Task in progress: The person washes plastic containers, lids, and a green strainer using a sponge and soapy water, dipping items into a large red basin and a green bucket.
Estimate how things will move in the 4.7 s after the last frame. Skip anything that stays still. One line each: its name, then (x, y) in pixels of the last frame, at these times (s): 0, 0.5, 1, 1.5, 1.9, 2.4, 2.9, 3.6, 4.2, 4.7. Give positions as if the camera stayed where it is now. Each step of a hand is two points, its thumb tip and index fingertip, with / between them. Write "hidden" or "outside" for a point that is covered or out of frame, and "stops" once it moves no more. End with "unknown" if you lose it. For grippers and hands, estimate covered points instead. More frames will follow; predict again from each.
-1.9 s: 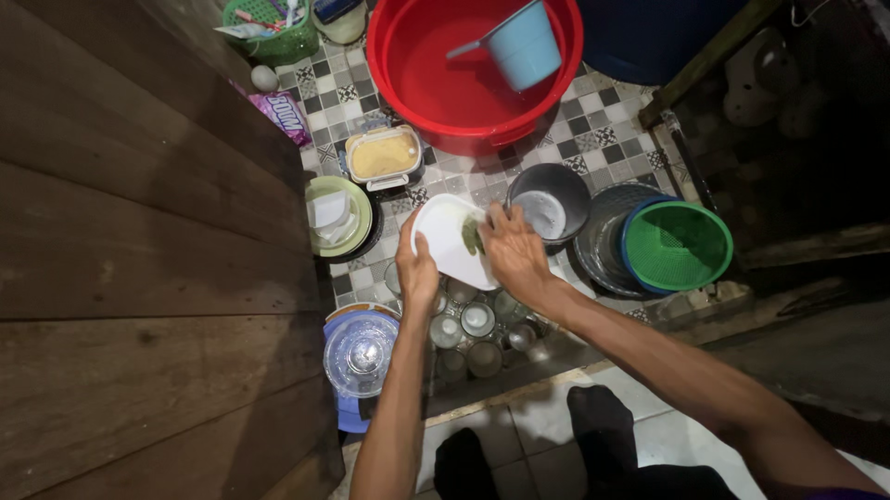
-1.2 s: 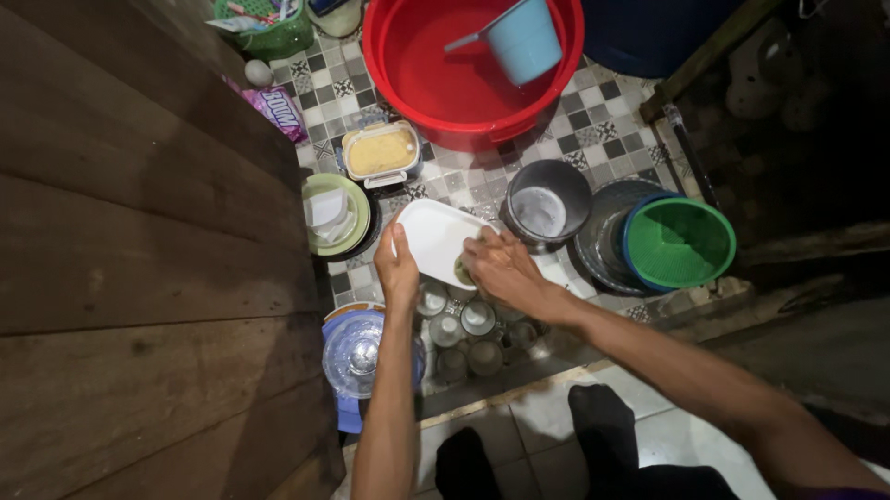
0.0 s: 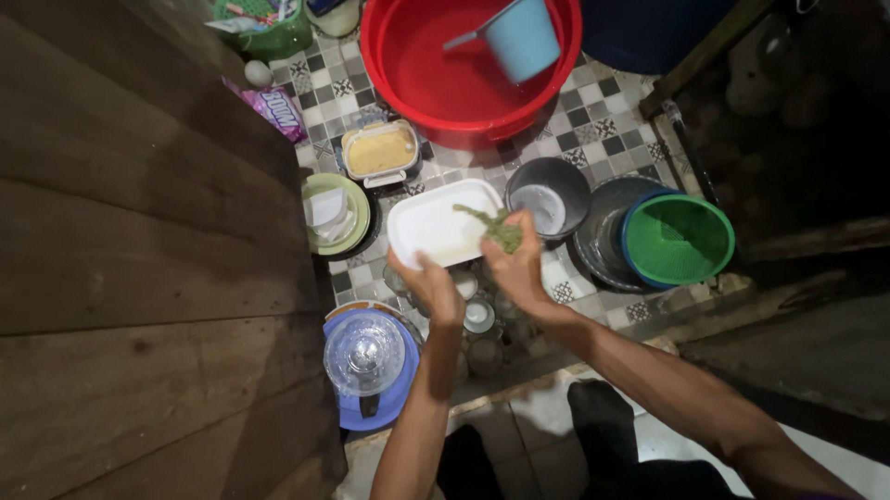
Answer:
white rectangular plastic tray: (445, 224) (466, 248) (478, 250) (480, 258) (474, 259) (477, 249) (466, 234) (444, 237) (375, 153) (379, 145)
olive green scrubbing sponge: (503, 233) (504, 268) (500, 236) (496, 228) (499, 228) (507, 217) (463, 247) (455, 263) (523, 208) (576, 210)
left hand: (411, 259)/(389, 248) (411, 255)/(445, 235) (466, 257)/(467, 230) (456, 243)/(455, 241) (479, 281)/(470, 268) (479, 245)/(475, 224) (444, 236)/(443, 221) (381, 236)/(423, 227) (356, 164)/(335, 156) (400, 176)/(385, 166)
right hand: (485, 239)/(502, 231) (490, 257)/(505, 253) (481, 235)/(487, 222) (483, 206)/(477, 222) (493, 240)/(488, 232) (482, 213)/(476, 205) (460, 246)/(462, 212) (443, 266)/(445, 248) (504, 204)/(507, 211) (598, 178)/(576, 191)

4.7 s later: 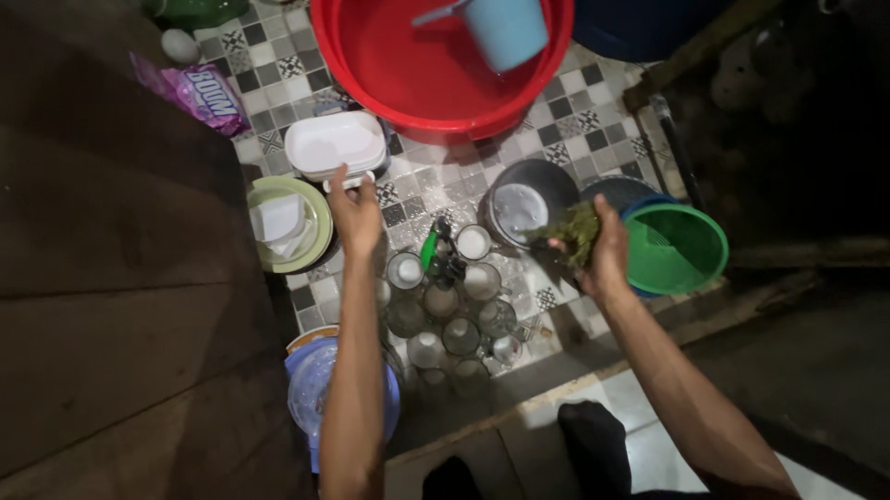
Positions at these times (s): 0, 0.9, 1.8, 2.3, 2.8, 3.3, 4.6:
olive green scrubbing sponge: (577, 231) (727, 286) (590, 242) (523, 194) (509, 203) (490, 235) (440, 307)
green plastic strainer: (673, 250) (682, 250) (520, 277) (405, 259) (394, 256) (425, 237) (402, 247)
left hand: (368, 181)/(349, 167) (502, 273)/(492, 250) (462, 308)/(476, 250) (396, 307)/(377, 274) (389, 304)/(361, 271) (374, 268)/(373, 247) (347, 276)/(341, 246)
right hand: (605, 196)/(576, 207) (710, 276)/(732, 280) (564, 257)/(570, 248) (512, 206)/(526, 187) (503, 219)/(497, 209) (488, 216)/(473, 215) (436, 327)/(423, 289)

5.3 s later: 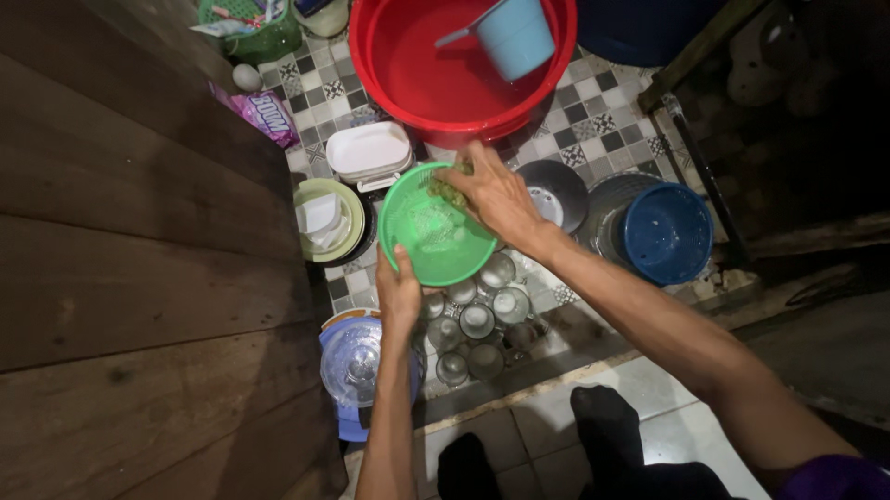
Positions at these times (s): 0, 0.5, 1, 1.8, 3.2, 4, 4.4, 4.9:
olive green scrubbing sponge: (451, 186) (425, 196) (408, 268) (440, 203) (455, 255) (517, 214) (511, 199) (490, 207)
green plastic strainer: (438, 224) (444, 233) (434, 215) (440, 214) (442, 236) (410, 200) (392, 202) (427, 199)
left hand: (399, 249)/(392, 230) (417, 260)/(404, 223) (386, 242)/(396, 219) (402, 250)/(384, 202) (450, 286)/(411, 229) (390, 222)/(391, 220) (380, 225)/(375, 214) (428, 228)/(391, 205)
right hand: (459, 202)/(439, 175) (441, 198)/(429, 180) (413, 273)/(401, 266) (438, 219)/(429, 196) (472, 290)/(456, 270) (510, 217)/(522, 198) (510, 209)/(504, 194) (480, 171)/(475, 170)

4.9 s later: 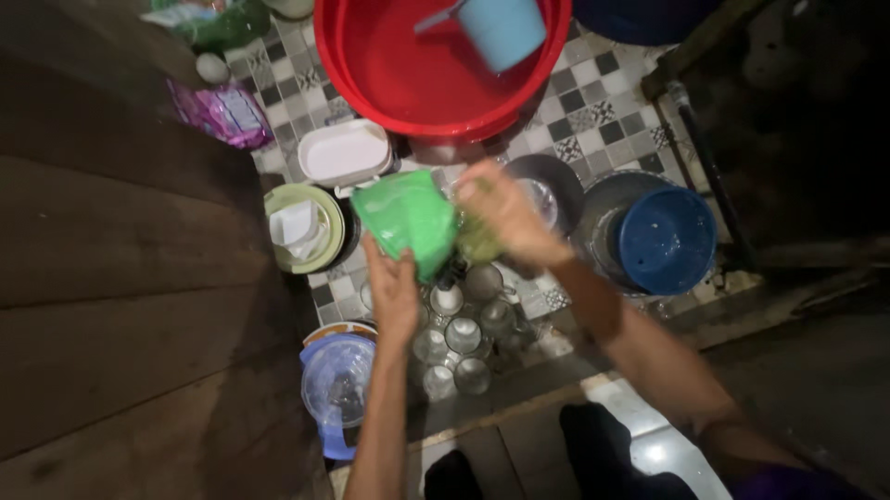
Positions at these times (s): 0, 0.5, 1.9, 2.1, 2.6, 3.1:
olive green scrubbing sponge: (477, 233) (411, 290) (420, 311) (475, 233) (467, 192) (447, 305)
green plastic strainer: (407, 221) (440, 227) (431, 225) (422, 255) (445, 264) (424, 233)
left hand: (409, 254)/(368, 228) (381, 262)/(398, 226) (377, 243)/(389, 224) (393, 271)/(391, 232) (404, 272)/(413, 244) (376, 266)/(398, 243)
right hand: (463, 195)/(459, 190) (397, 296)/(385, 261) (407, 311)/(405, 282) (479, 185)/(474, 153) (451, 181)/(446, 200) (424, 304)/(424, 280)

